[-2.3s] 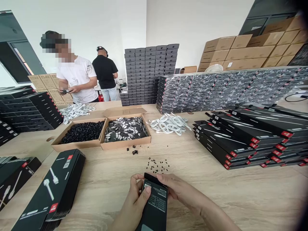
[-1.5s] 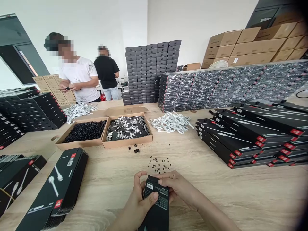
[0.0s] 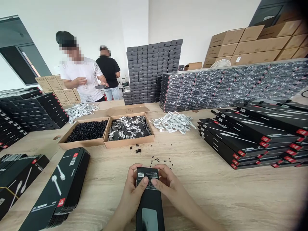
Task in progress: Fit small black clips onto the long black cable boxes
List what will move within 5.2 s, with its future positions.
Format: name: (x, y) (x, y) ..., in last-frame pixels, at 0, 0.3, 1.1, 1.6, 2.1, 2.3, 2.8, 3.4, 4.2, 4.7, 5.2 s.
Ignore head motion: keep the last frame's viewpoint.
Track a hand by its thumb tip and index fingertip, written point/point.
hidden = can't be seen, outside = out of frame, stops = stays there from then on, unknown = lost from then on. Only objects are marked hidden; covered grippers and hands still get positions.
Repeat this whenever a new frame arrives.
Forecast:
long black cable box: (149, 204) (151, 205) (152, 201) (149, 188) (168, 206) (157, 194) (157, 192) (157, 200) (152, 185) (150, 177) (152, 190)
small black clip: hidden hidden hidden hidden hidden hidden hidden hidden hidden (158, 162) (160, 170)
left hand: (147, 175)/(142, 167) (143, 173)/(142, 170) (143, 172)/(141, 165) (130, 164)/(124, 163) (155, 210)/(160, 206) (152, 205)/(160, 193) (152, 208)/(160, 194) (153, 189)/(163, 190) unknown
right hand: (154, 178)/(152, 170) (155, 177)/(154, 174) (156, 174)/(153, 162) (153, 191)/(147, 171) (162, 202)/(156, 184) (165, 162)/(158, 164) (163, 163)/(157, 170) (159, 176)/(160, 182) (140, 149)/(141, 149) (158, 160)/(157, 159) (160, 170)/(165, 173)

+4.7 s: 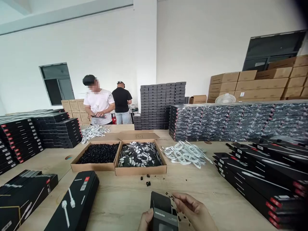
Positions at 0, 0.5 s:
long black cable box: (164, 217) outside
small black clip: (172, 197) (176, 207)
left hand: (153, 198)/(163, 208) (159, 214)/(163, 208)
right hand: (172, 194)/(170, 193) (176, 206)/(182, 212)

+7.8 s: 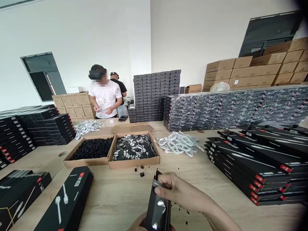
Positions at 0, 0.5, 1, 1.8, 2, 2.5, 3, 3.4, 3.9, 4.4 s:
long black cable box: (159, 209) (160, 206) (160, 207) (148, 200) (146, 201) (148, 200) (150, 203) (169, 223) (145, 204) outside
right hand: (154, 191)/(168, 194) (156, 192)/(163, 196) (156, 181)/(157, 176) (154, 205)/(153, 185) (158, 202)/(153, 187) (154, 210)/(150, 189) (159, 200)/(151, 203) (170, 186)/(164, 196) (163, 198)/(162, 209) (173, 205)/(172, 208)

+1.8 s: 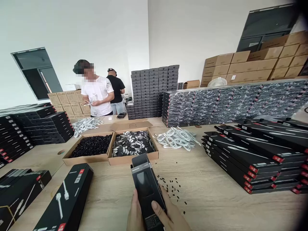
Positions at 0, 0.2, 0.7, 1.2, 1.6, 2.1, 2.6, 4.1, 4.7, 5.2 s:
long black cable box: (148, 194) (146, 195) (148, 194) (150, 196) (169, 215) (145, 198) outside (158, 200) (155, 197) (156, 200)
left hand: (136, 188)/(146, 186) (139, 193)/(141, 188) (143, 196)/(144, 188) (145, 188)/(147, 183) (171, 220)/(180, 221) (149, 192)/(155, 195) (159, 210)/(176, 222) (146, 191)/(143, 182) (148, 191)/(143, 180) (150, 191)/(150, 188)
right hand: (154, 198)/(152, 179) (158, 195)/(153, 182) (154, 202)/(150, 183) (159, 193)/(151, 197) (169, 180)/(163, 189) (163, 191)/(161, 202) (172, 197)/(171, 200) (165, 189)/(164, 174) (163, 193)/(160, 179) unknown

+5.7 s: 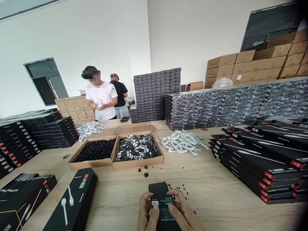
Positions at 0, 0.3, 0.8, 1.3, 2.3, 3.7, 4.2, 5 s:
long black cable box: (163, 209) (164, 211) outside outside outside (166, 227) (159, 193) hidden
left hand: (154, 199)/(153, 195) (161, 204)/(157, 197) (171, 219)/(159, 199) (170, 218)/(165, 205) (174, 226)/(160, 204) (152, 197)/(146, 198) (131, 186)/(137, 186) unknown

